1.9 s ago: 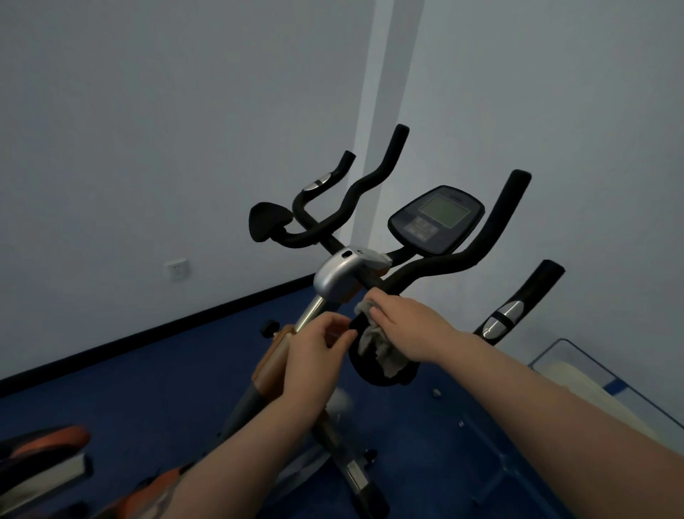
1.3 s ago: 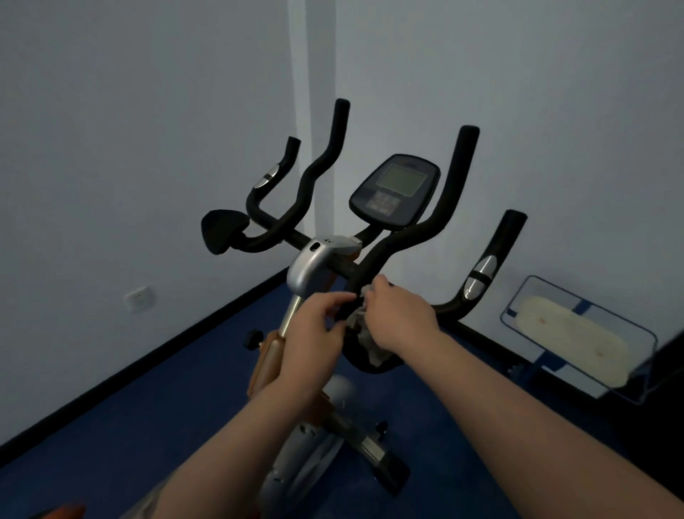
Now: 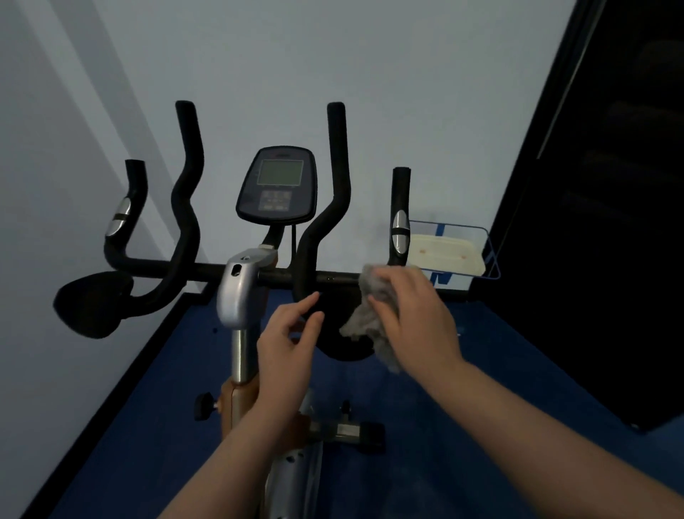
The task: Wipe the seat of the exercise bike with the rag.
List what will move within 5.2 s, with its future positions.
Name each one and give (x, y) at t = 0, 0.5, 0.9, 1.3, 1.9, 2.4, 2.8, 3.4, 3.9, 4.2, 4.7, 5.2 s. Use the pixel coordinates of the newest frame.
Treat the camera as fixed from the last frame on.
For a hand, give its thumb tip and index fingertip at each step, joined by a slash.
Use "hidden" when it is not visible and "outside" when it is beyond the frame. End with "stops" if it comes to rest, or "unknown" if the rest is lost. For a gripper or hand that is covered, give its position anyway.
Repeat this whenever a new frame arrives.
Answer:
grey rag: (372, 314) (337, 321) (358, 329) (356, 341) (346, 314) (346, 306) (354, 302) (351, 301) (348, 305) (347, 310) (330, 304) (341, 307)
left hand: (318, 314)/(318, 291) (311, 318)/(315, 299) (309, 319)/(312, 298) (308, 320)/(311, 298) (309, 319)/(313, 303) (316, 317)/(317, 291) (316, 318)/(317, 292) (316, 317)/(318, 291) (317, 317)/(318, 291) (315, 319)/(317, 293) (303, 330)/(318, 305) (311, 317)/(314, 296)
right hand: (369, 297)/(370, 275) (333, 311)/(323, 295) (341, 312)/(333, 304) (350, 336)/(334, 334) (335, 304)/(316, 293) (351, 300)/(329, 288) (363, 307)/(339, 294) (353, 306)/(339, 286) (339, 302)/(331, 285) (341, 306)/(329, 295) (327, 308)/(315, 295) (334, 300)/(319, 288)

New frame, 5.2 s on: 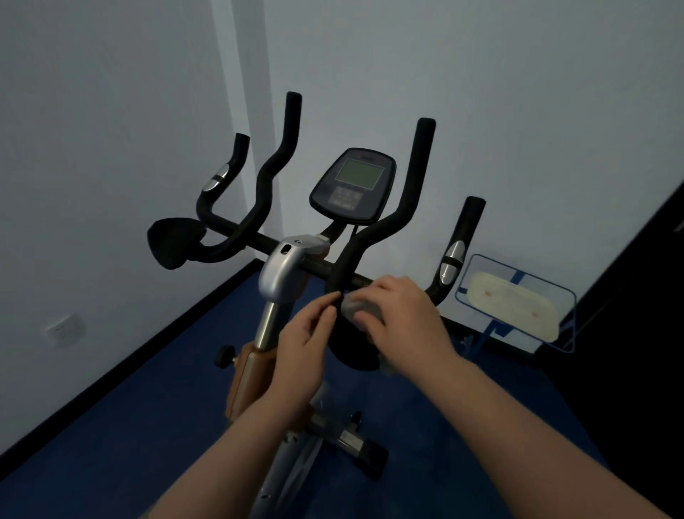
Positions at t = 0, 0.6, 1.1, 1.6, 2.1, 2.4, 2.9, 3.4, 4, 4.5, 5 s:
grey rag: (360, 314) (378, 315) (363, 316) (344, 328) (354, 335) (366, 292) (364, 290) (380, 307) (381, 313) (441, 262) (380, 284)
left hand: (331, 312)/(341, 295) (338, 312)/(346, 292) (336, 316)/(346, 294) (322, 311)/(341, 296) (339, 303)/(352, 290) (341, 308)/(344, 299) (341, 308)/(343, 298) (339, 307)/(345, 298) (339, 309)/(344, 300) (385, 301)/(372, 279) (378, 313)/(373, 293)
right hand: (355, 304)/(347, 289) (375, 329)/(374, 308) (362, 332)/(362, 313) (339, 339)/(339, 321) (355, 345)/(347, 328) (362, 277)/(353, 268) (376, 282)/(375, 287) (388, 296)/(388, 287) (386, 305)/(388, 290) (438, 274)/(433, 256) (374, 282)/(365, 275)

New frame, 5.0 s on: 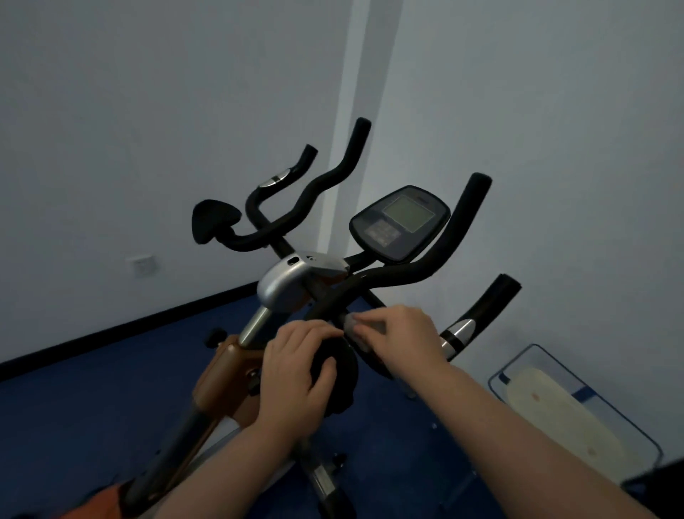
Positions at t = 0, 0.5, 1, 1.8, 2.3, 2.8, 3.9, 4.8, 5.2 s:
grey rag: (359, 330) (356, 324) (358, 331) (462, 327) (466, 348) (488, 312) (398, 360) (364, 333) (354, 330)
left hand: (333, 358)/(341, 335) (328, 357)/(342, 335) (333, 355)/(343, 340) (376, 329)/(387, 337) (382, 338)/(396, 344) (385, 336)/(396, 347) (341, 329)/(350, 328) (327, 323)/(329, 324) (326, 326)/(330, 324)
right hand: (353, 324)/(349, 313) (343, 329)/(339, 317) (353, 346)/(345, 335) (456, 331)/(461, 322) (458, 343)/(469, 329) (480, 311)/(494, 300) (389, 363)/(385, 350) (347, 332)/(348, 320) (352, 337)/(344, 328)

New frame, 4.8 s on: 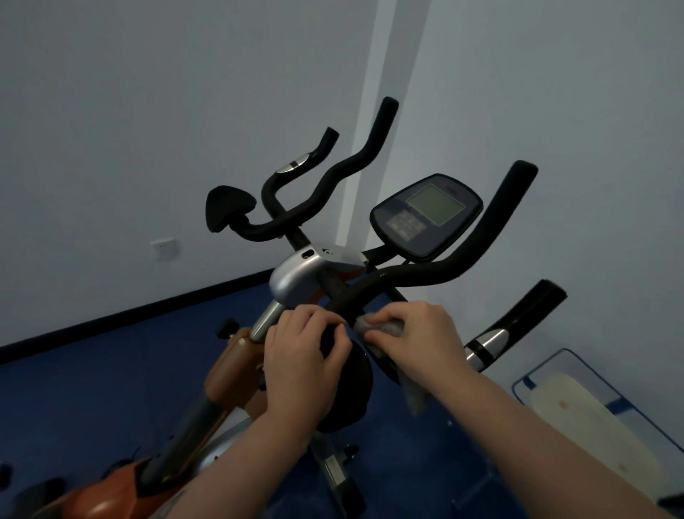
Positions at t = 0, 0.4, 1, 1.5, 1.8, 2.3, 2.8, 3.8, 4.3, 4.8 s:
grey rag: (383, 337) (371, 334) (484, 359) (554, 314) (520, 350) (514, 320) (428, 371) (395, 355) (386, 344) (437, 369)
left hand: (343, 326)/(344, 326) (341, 329)/(346, 327) (422, 341)/(430, 337) (419, 343)/(433, 338) (418, 340)/(431, 337) (413, 329)/(424, 330) (359, 331)/(368, 326) (331, 325)/(331, 324) (329, 326)/(333, 323) (368, 342)/(384, 327)
right hand: (364, 335)/(365, 322) (369, 341)/(361, 330) (475, 342)/(484, 340) (557, 304)/(558, 309) (524, 344)/(525, 346) (503, 330)/(513, 311) (425, 382)/(411, 364) (378, 358)/(372, 343) (373, 341)/(363, 326) (431, 382)/(424, 369)

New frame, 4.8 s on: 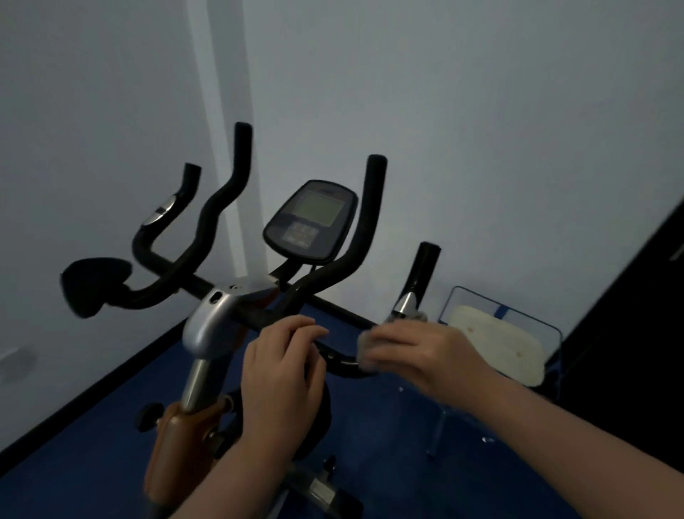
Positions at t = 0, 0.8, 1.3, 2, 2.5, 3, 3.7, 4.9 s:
grey rag: (376, 348) (420, 308) (437, 273) (374, 350) (335, 351) (317, 382) (334, 413) (283, 314)
left hand: (311, 353)/(319, 333) (322, 348)/(333, 337) (322, 345)/(329, 334) (294, 352)/(301, 342) (259, 357)/(262, 361) (242, 363)/(251, 371) (242, 364)/(256, 371) (239, 357)/(248, 361)
right hand: (376, 361)/(366, 354) (412, 297)/(427, 284) (427, 272)/(434, 267) (366, 356)/(355, 344) (319, 368)/(309, 362) (283, 345)/(278, 350) (315, 377)/(319, 376) (288, 311)/(270, 314)

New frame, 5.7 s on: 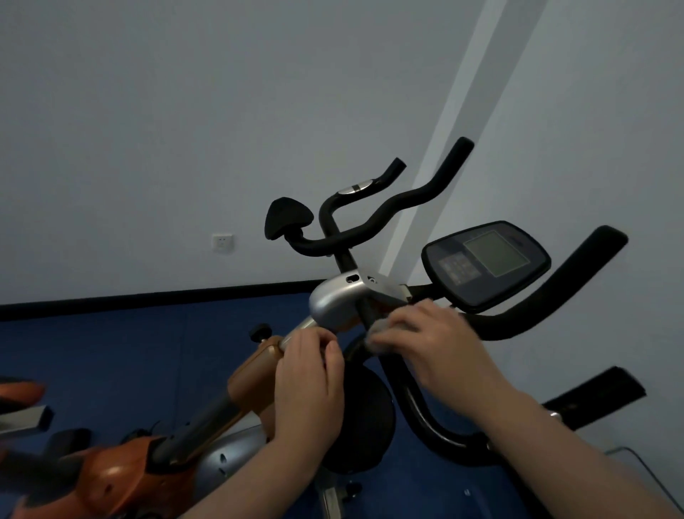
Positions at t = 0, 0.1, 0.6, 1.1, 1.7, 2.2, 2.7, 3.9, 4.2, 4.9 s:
grey rag: (383, 335) (415, 318) (446, 309) (483, 299) (421, 312) (442, 314) (608, 267) (549, 304) (569, 275) (587, 271)
left hand: (332, 343)/(342, 350) (331, 343)/(341, 349) (364, 308)/(378, 303) (401, 325)/(407, 313) (409, 332)/(407, 321) (424, 333)/(427, 308) (485, 310)/(492, 304) (482, 314)/(479, 316) (482, 314)/(482, 315) (465, 321)/(477, 309)
right hand: (403, 353)/(378, 342) (430, 328)/(413, 315) (458, 318)/(445, 303) (489, 309)/(481, 292) (428, 315)/(413, 298) (452, 315)/(438, 299) (622, 249)/(645, 238) (585, 289)/(608, 280) (571, 269)/(582, 260) (611, 253)/(626, 230)

